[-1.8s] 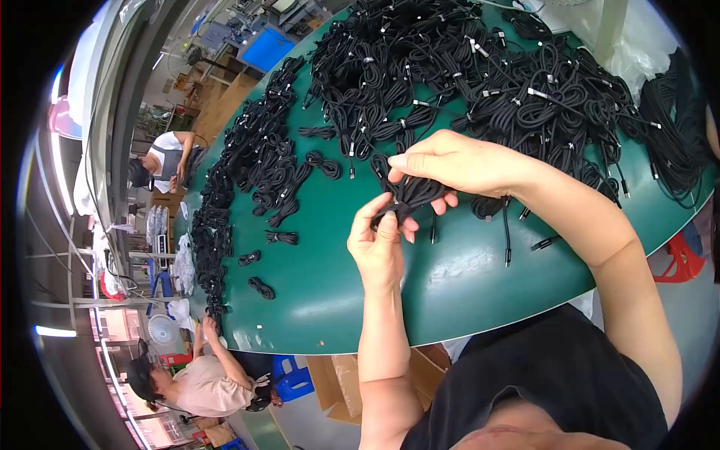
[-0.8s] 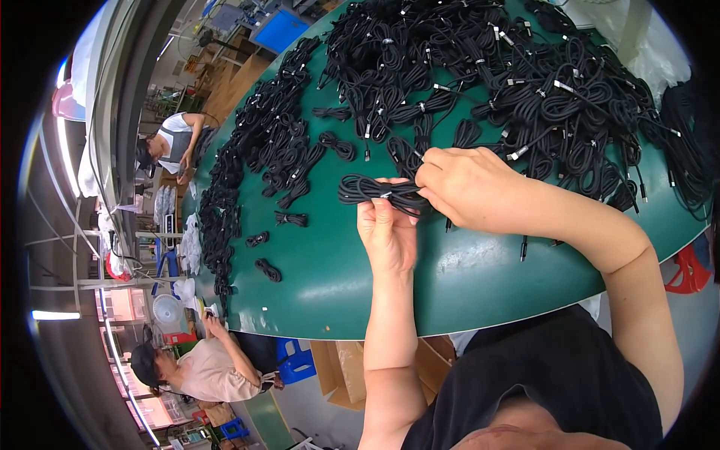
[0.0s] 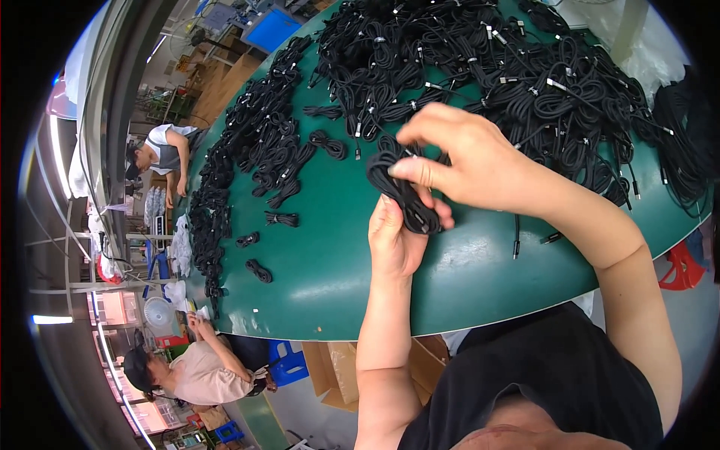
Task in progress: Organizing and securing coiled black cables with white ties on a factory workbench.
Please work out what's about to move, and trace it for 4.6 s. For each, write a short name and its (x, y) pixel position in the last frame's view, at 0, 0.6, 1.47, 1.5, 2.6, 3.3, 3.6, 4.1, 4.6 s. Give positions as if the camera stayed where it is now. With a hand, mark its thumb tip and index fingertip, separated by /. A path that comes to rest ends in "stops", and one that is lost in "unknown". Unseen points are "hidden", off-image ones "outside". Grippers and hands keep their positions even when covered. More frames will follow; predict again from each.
coiled black cable: (403, 193) (450, 183) (305, 209) stops
coiled black cable: hidden hidden (400, 163) (403, 164) (376, 195) (380, 194) (392, 193) (425, 191) (369, 175)
left hand: (381, 197)/(410, 173) (446, 205)/(457, 192) (392, 197)/(395, 168) (399, 202)/(401, 168) (387, 200)/(368, 171) (377, 197)/(369, 175) (390, 200)/(398, 171) (433, 211)/(420, 174) (356, 199)/(361, 169)
right hand: (405, 173)/(411, 145) (426, 105)/(410, 120) (408, 175)/(395, 154) (404, 175)/(391, 154) (423, 202)/(421, 193) (427, 203)/(425, 192) (414, 206)/(421, 193) (410, 150)/(429, 157) (405, 191)/(385, 177)

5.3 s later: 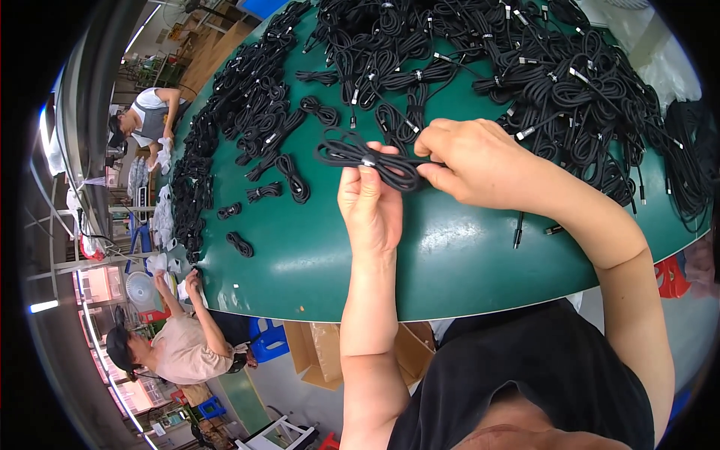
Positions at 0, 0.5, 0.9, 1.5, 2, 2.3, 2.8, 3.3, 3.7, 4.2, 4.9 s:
coiled black cable: (369, 161) (371, 158) (381, 155) (449, 175) (463, 160) (463, 162) (415, 128) (429, 163) (370, 154) (391, 162) (422, 169)
left hand: (370, 169)/(372, 145) (369, 167)/(375, 143) (376, 166)/(387, 136) (422, 170)/(461, 172) (434, 178)/(471, 172) (454, 193)/(439, 155) (375, 160)/(378, 135) (376, 152)/(414, 158) (349, 161)/(361, 135) (390, 171)/(380, 133) (406, 173)/(421, 145)
right hand: (431, 167)/(439, 163) (428, 171)/(434, 165) (425, 173)/(413, 162) (423, 86)/(404, 109) (455, 55)/(433, 87) (466, 51)/(445, 79) (436, 75)/(429, 71) (425, 143)/(421, 139) (436, 171)/(441, 167) (426, 182)/(440, 174) (424, 154)/(429, 140)

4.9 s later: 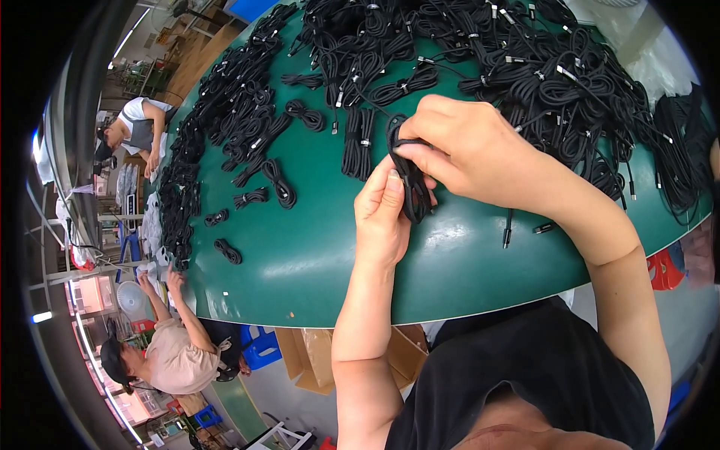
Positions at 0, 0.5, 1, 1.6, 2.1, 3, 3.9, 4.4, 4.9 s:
coiled black cable: (408, 171) (404, 162) (416, 169) (399, 177) (380, 162) (382, 161) (457, 153) (398, 155) (336, 132)
left hand: (392, 175)/(407, 147) (410, 183)/(388, 145) (405, 180)/(401, 142) (406, 191)/(392, 151) (387, 170)/(379, 161) (372, 165)/(383, 149) (461, 186)/(464, 175) (408, 170)/(390, 147) (359, 161)/(357, 149)
right hand: (410, 156)/(415, 141) (415, 122)/(416, 121) (406, 112)/(395, 114) (407, 150)/(433, 181) (421, 173)/(425, 169) (398, 157)/(408, 126) (443, 51)/(420, 100) (399, 100)/(389, 107) (416, 91)/(410, 88)

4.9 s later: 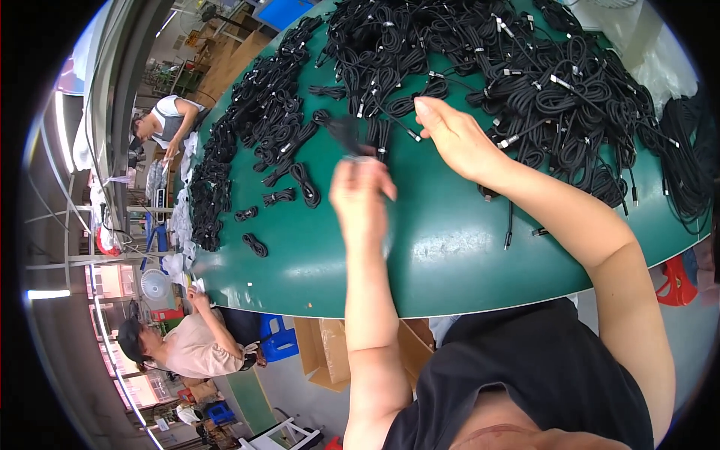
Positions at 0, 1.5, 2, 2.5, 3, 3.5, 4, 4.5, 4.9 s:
coiled black cable: (354, 142) (305, 155) stops
coiled black cable: hidden (384, 129) (394, 141) (405, 140) (403, 141) (450, 153) (415, 138) stops
left hand: (372, 167)/(372, 157) (371, 108)/(384, 111) (393, 149)/(385, 116) (402, 150)/(402, 117) (386, 148)/(390, 120) (447, 168)/(472, 160) (419, 155)/(427, 129) (408, 148)/(417, 130) (409, 149)/(414, 129)
right hand: (419, 106)/(419, 102) (411, 134)/(419, 128) (415, 160)/(422, 153) (420, 160)/(431, 152) (416, 137)/(425, 101) (425, 89)/(401, 55) (426, 121)/(435, 119) (422, 146)/(430, 136) (421, 138)/(432, 136)

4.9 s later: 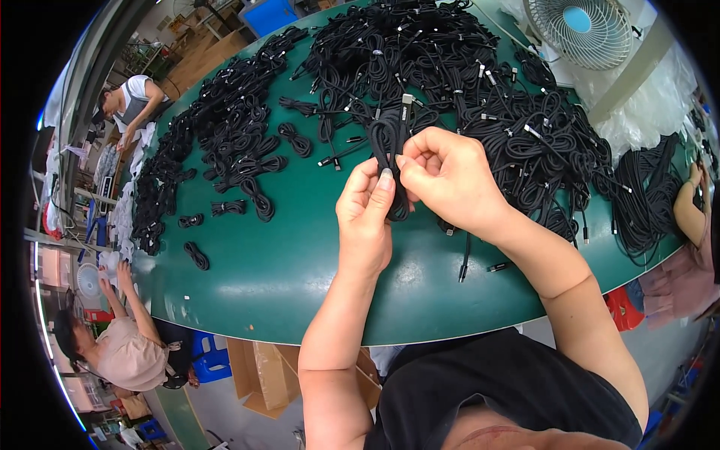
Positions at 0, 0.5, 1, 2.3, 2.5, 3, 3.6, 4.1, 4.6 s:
coiled black cable: (391, 164) (389, 165) (390, 175) (415, 174) (412, 176) (419, 179) hidden hidden hidden
left hand: (387, 174)/(394, 156) (387, 173)/(395, 159) (370, 178)/(399, 169) (398, 177)/(433, 178) (388, 179)/(432, 180) (399, 177)/(442, 182) (285, 148)/(282, 143) (318, 128)/(314, 125) (336, 131)/(337, 107)
right hand: (401, 166)/(410, 165) (403, 165)/(409, 169) (397, 169)/(386, 127) (429, 107)/(392, 100) (417, 133)/(387, 111) (421, 111)/(392, 107) (584, 213)/(583, 183) (593, 381)/(587, 333) (476, 200)/(477, 167)

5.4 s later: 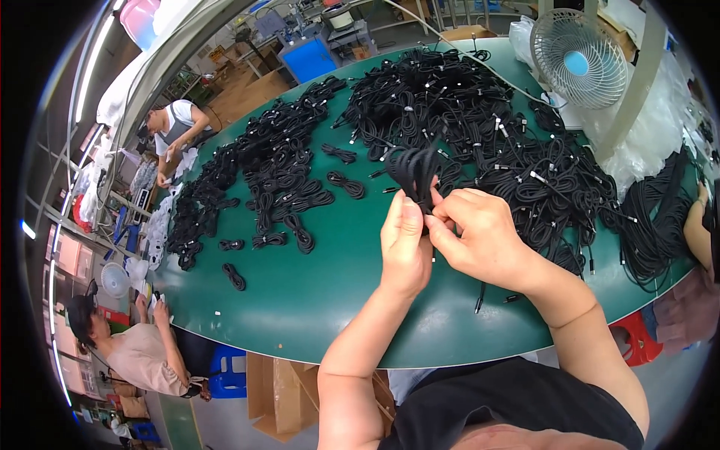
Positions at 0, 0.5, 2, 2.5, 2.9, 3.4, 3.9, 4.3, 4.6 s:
coiled black cable: (419, 189) (404, 186) (387, 208) (399, 205) (410, 204) (412, 195) (443, 193) (429, 209) (460, 199)
left hand: (402, 201)/(423, 179) (379, 197)/(405, 172) (382, 229)/(378, 183) (396, 223)/(385, 181) (404, 222)/(396, 182) (399, 212)/(379, 164) (363, 192)/(390, 172) (371, 198)/(398, 203) (421, 205)/(441, 204)
right hand: (432, 226)/(445, 227) (435, 234)/(446, 226) (445, 228)/(448, 211) (451, 221)/(458, 215) (449, 224)/(455, 218) (435, 188)/(434, 185) (446, 175)/(460, 157) (434, 202)/(455, 196) (469, 151)/(473, 166)

